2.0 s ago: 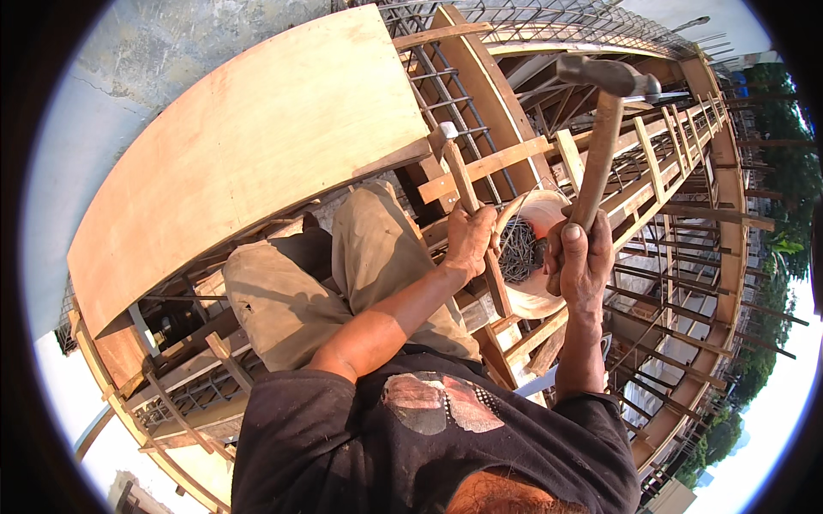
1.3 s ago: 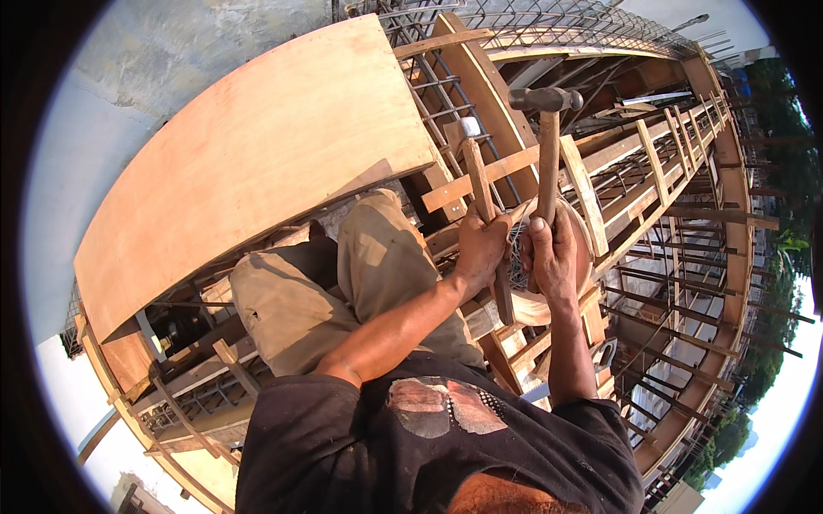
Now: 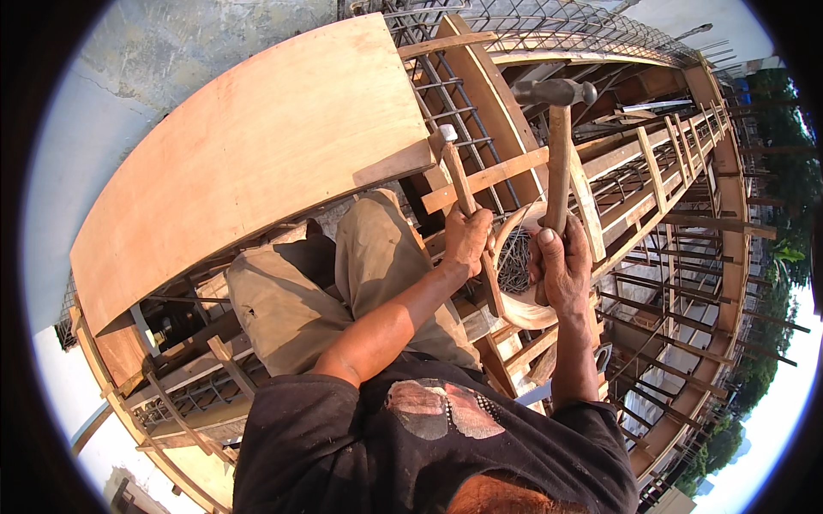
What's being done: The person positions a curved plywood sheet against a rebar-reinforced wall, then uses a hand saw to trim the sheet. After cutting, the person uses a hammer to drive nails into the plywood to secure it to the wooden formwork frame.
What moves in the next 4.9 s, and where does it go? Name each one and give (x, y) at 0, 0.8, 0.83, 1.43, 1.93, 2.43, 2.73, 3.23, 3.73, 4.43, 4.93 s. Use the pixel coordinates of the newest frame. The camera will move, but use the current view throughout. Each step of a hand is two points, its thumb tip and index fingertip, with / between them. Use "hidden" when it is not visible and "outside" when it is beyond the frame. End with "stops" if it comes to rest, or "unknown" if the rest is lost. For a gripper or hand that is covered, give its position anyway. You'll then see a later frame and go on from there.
wooden-handled hammer: (559, 164) (595, 168) (586, 165) (556, 177) (678, 162) (536, 142) (563, 148) (539, 165) (546, 150) (563, 135) (523, 156)
wooden-handled hatchet: (465, 199) (468, 188) (466, 189) (460, 191) (456, 190) (457, 187) (461, 178) (456, 181) (457, 181) (464, 175) (452, 168)
left hand: (491, 213)/(481, 212) (493, 202)/(483, 199) (491, 200)/(480, 198) (484, 200)/(475, 198) (480, 202)/(471, 199) (482, 196)/(475, 194) (484, 188)/(475, 185) (477, 190)/(469, 185) (480, 186)/(472, 183) (487, 184)/(477, 182) (473, 174)/(465, 173)
right hand: (553, 228)/(547, 223) (562, 220)/(555, 203) (559, 220)/(551, 205) (536, 230)/(530, 224) (617, 247)/(610, 204) (529, 203)/(523, 203) (548, 212)/(538, 213) (530, 225)/(520, 229) (534, 220)/(528, 222) (539, 194)/(528, 203) (515, 211)/(506, 221)

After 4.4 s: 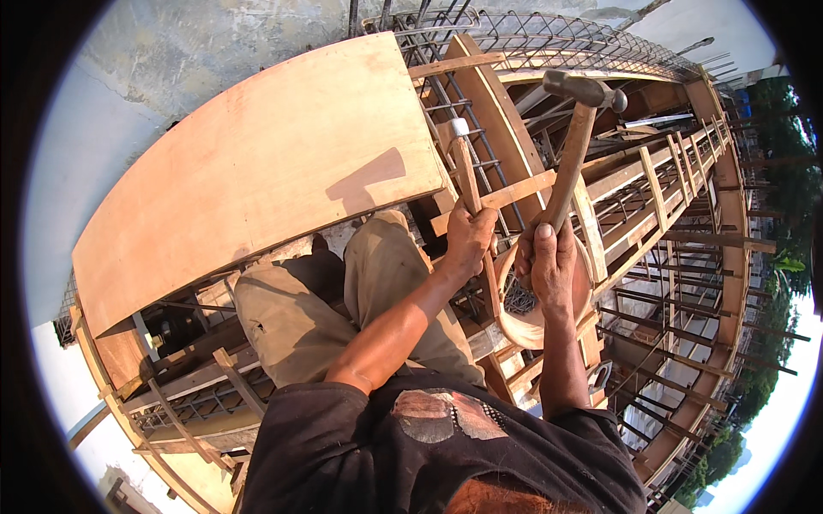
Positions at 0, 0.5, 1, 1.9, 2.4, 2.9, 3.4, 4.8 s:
wooden-handled hammer: (570, 164) (530, 183) (535, 182) (569, 142) (538, 173) (540, 163) (739, 268) (524, 165)
wooden-handled hatchet: (472, 199) (459, 192) (460, 193) (466, 188) (452, 175) (452, 174) (453, 177) (445, 159)
left hand: (493, 208)/(484, 207) (480, 198)/(472, 197) (480, 201)/(472, 197) (485, 197)/(478, 194) (472, 181)/(464, 179) (472, 182)/(464, 181) (470, 185)/(463, 185) (464, 164)/(456, 165)
right hand: (546, 222)/(534, 230) (521, 238)/(512, 246) (525, 239)/(516, 245) (543, 199)/(533, 208) (525, 225)/(516, 236) (528, 221)/(518, 233) (670, 244)/(646, 191) (513, 217)/(504, 230)

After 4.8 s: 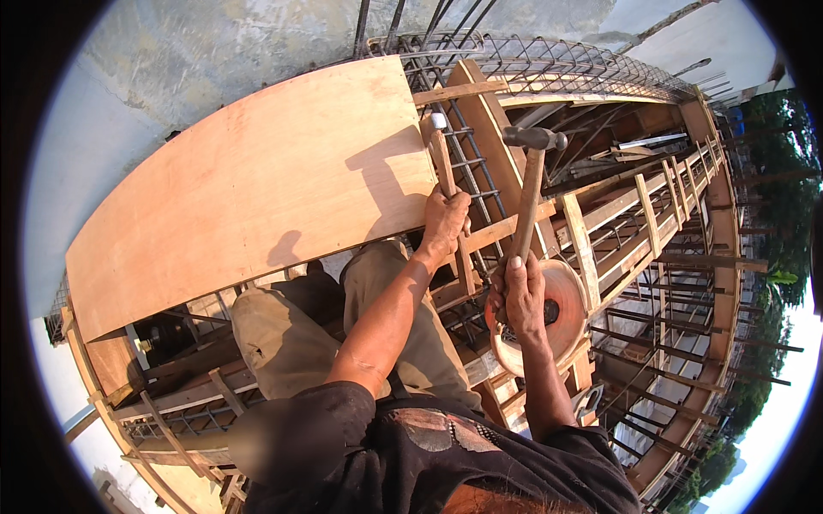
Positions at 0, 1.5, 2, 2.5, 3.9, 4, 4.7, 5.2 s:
wooden-handled hammer: (529, 203) (783, 313) (572, 177) (529, 197) (475, 139) (529, 140) (525, 189) (746, 200)
wooden-handled hatchet: (449, 190) (453, 191) (460, 183) (447, 175) (436, 168) (442, 166) (438, 151) (435, 153)
left hand: (468, 196)/(459, 197) (472, 196)/(465, 196) (476, 193)/(470, 189) (464, 181)/(456, 179) (453, 175)/(449, 174) (460, 172)/(455, 172) (453, 156)/(448, 159) (451, 157)/(443, 158)
right hand: (516, 255)/(506, 266) (756, 327)/(743, 242) (544, 225)/(530, 236) (518, 243)/(508, 257) (482, 185)/(485, 206) (516, 187)/(507, 199) (516, 234)/(506, 250) (717, 228)/(672, 180)

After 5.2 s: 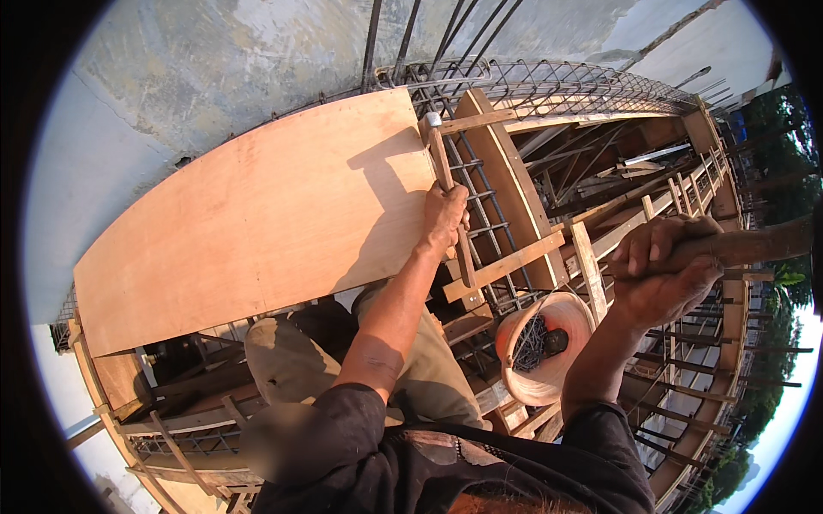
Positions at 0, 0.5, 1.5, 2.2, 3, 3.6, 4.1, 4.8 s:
wooden-handled hammer: (752, 245) (546, 190) (541, 183) (519, 153) (514, 188) (701, 150) (537, 170) (516, 183)
wooden-handled hatchet: (447, 186) (460, 180) (446, 165) (442, 163) (439, 150) (441, 150) (450, 140) (433, 132)
left hand: (464, 191)/(456, 191) (474, 185)/(470, 189) (463, 167)/(457, 170) (459, 168)/(454, 170) (456, 154)/(451, 156) (459, 156)/(453, 159) (466, 146)/(462, 149) (450, 134)/(446, 138)
right hand: (723, 276)/(682, 225) (524, 236)/(516, 245) (531, 240)/(518, 252) (506, 202)/(501, 216) (506, 236)/(498, 250) (622, 134)/(593, 123) (522, 217)/(510, 231) (507, 230)/(500, 244)

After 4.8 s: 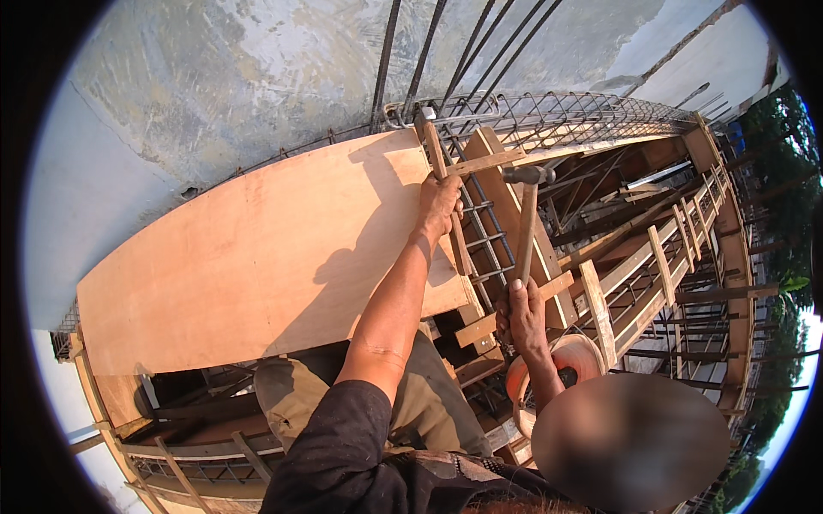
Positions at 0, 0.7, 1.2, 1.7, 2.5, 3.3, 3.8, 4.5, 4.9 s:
wooden-handled hammer: (526, 231) (472, 163) (532, 201) (509, 209) (756, 171) (596, 325) (563, 408) (587, 405) (587, 405)
wooden-handled hatchet: (441, 176) (450, 171) (446, 165) (432, 162) (436, 163) (538, 311) (574, 423) (594, 446) (652, 448)
left hand: (459, 179)/(454, 182) (465, 175)/(461, 180) (462, 168)/(456, 171) (450, 167)/(446, 171) (452, 167)/(448, 171) (522, 293)/(513, 292) (527, 387)/(521, 386) (540, 418)/(536, 390) (531, 436)/(536, 405)
right hand: (517, 279)/(509, 292) (480, 199)/(493, 210) (524, 249)/(512, 263) (502, 258)/(497, 274) (688, 154)/(641, 129) (571, 372)/(564, 371) (563, 442)/(572, 437) (564, 397)/(550, 389) (592, 402)/(598, 387)

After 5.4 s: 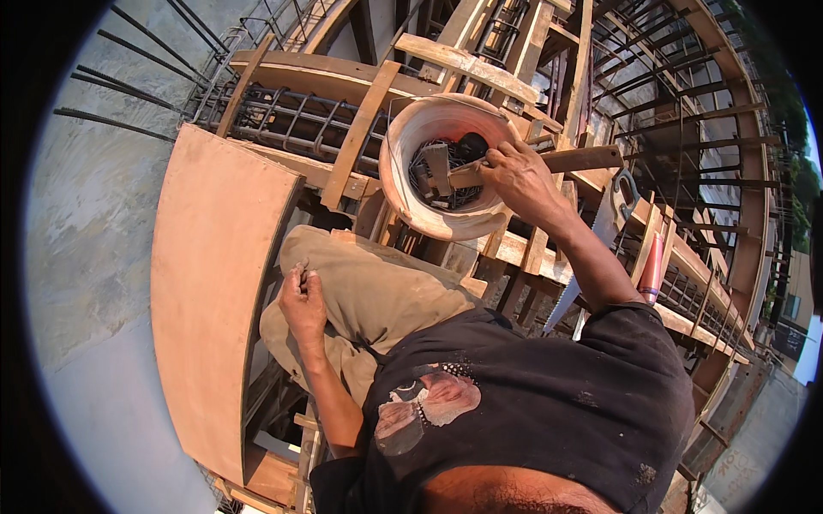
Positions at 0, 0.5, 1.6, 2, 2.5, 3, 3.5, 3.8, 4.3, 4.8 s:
wooden-handled hatchet: (514, 166) (511, 178) (570, 218) (555, 213) stops
left hand: (313, 272)/(306, 260) (332, 261)/(324, 251) (324, 252)/(321, 246) (322, 255)/(319, 249) (324, 251)/(321, 246) (325, 250)/(323, 245) (326, 251)/(324, 245) (327, 248)/(324, 243) (372, 216)/(370, 207) (374, 244)/(375, 235)
right hand: (496, 176)/(478, 164) (459, 198)/(448, 189) (562, 188)/(584, 189) (544, 175)/(559, 159) (449, 187)/(450, 185) (448, 185)/(444, 183) (444, 190)/(447, 187) (447, 190)/(451, 187) (447, 165)/(446, 166) (529, 201)/(535, 195)

